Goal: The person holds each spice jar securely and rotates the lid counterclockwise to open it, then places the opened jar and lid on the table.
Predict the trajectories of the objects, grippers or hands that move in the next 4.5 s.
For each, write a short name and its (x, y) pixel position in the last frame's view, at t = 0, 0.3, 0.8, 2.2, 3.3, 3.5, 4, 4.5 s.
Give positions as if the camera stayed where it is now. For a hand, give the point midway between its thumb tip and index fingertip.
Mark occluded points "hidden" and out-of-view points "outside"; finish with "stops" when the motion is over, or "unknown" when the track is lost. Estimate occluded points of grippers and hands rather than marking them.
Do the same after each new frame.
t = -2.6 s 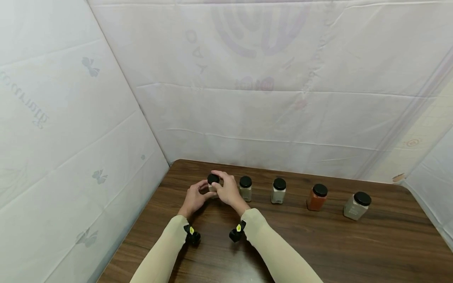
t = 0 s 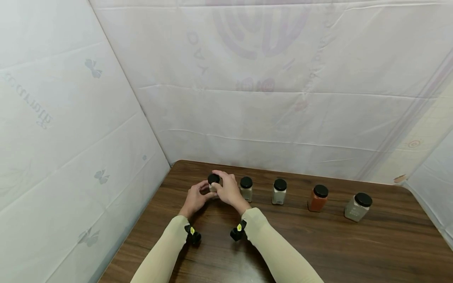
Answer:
black spice jar lid with white liner: (214, 178) (214, 178) (214, 178) (216, 180) (220, 193) (218, 198) (217, 208) (214, 216)
right hand: (206, 177) (206, 176) (206, 175) (204, 182) (210, 194) (209, 198) (209, 209) (207, 217)

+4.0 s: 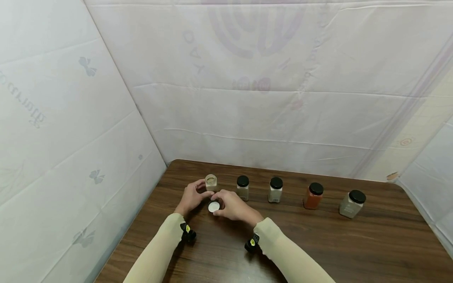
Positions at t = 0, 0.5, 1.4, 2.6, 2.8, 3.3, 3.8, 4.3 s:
black spice jar lid with white liner: (214, 207) (211, 215) (211, 218) stops
right hand: (206, 208) (204, 216) (203, 218) (202, 214) (202, 214) (204, 212) (207, 211) (210, 207)

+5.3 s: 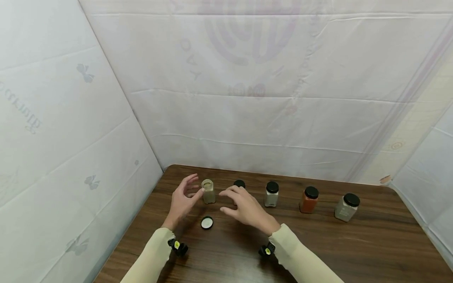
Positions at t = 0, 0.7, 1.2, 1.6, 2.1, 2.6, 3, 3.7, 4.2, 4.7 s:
left hand: (195, 182) (198, 180) (206, 178) (214, 180) (225, 186) (229, 187) (233, 190) (236, 194) stops
right hand: (214, 202) (223, 194) (228, 188) (231, 186) (234, 182) (232, 184) stops

